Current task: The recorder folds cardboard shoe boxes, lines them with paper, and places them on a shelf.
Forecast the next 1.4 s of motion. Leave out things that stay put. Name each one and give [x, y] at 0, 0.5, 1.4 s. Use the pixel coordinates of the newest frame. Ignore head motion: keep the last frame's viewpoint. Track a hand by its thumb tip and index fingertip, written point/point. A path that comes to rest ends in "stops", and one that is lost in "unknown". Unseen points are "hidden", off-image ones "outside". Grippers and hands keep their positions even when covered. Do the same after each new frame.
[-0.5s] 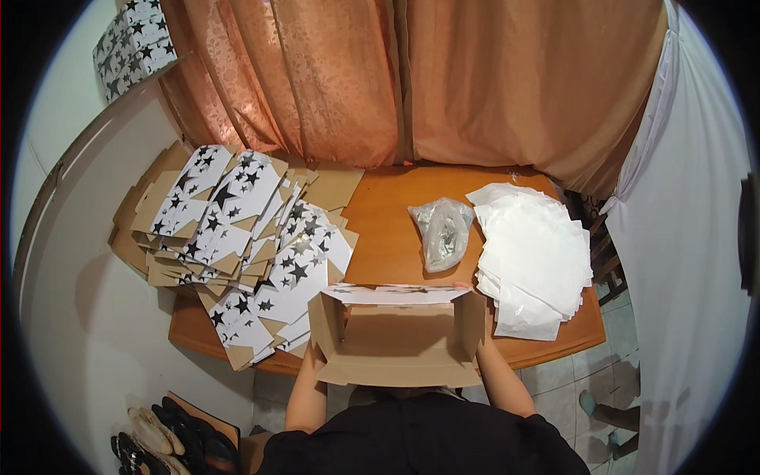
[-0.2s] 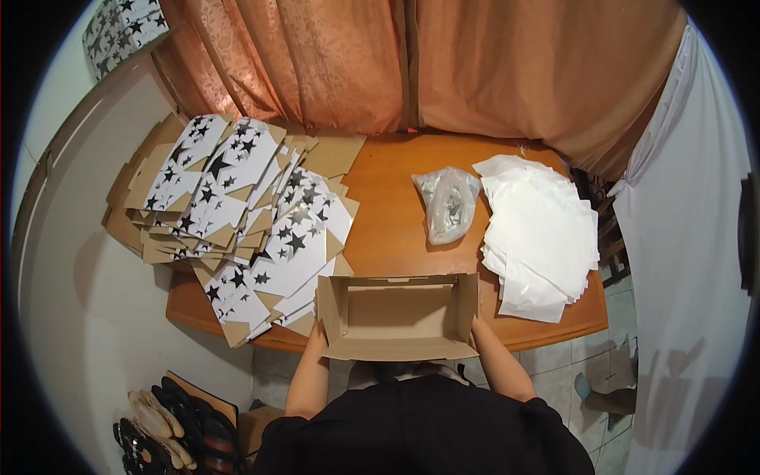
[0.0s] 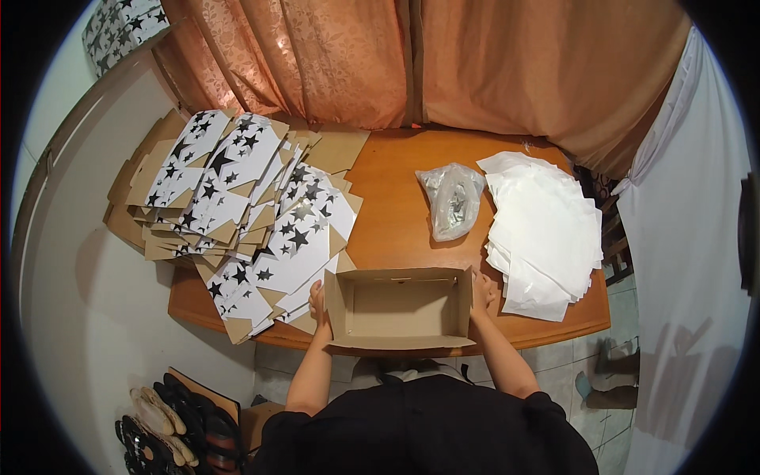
left hand: [314, 277]/[311, 272] [289, 271]/[286, 265] [385, 310]/[373, 272]
right hand: [457, 282]/[458, 270] [456, 279]/[462, 268] [471, 275]/[475, 250]

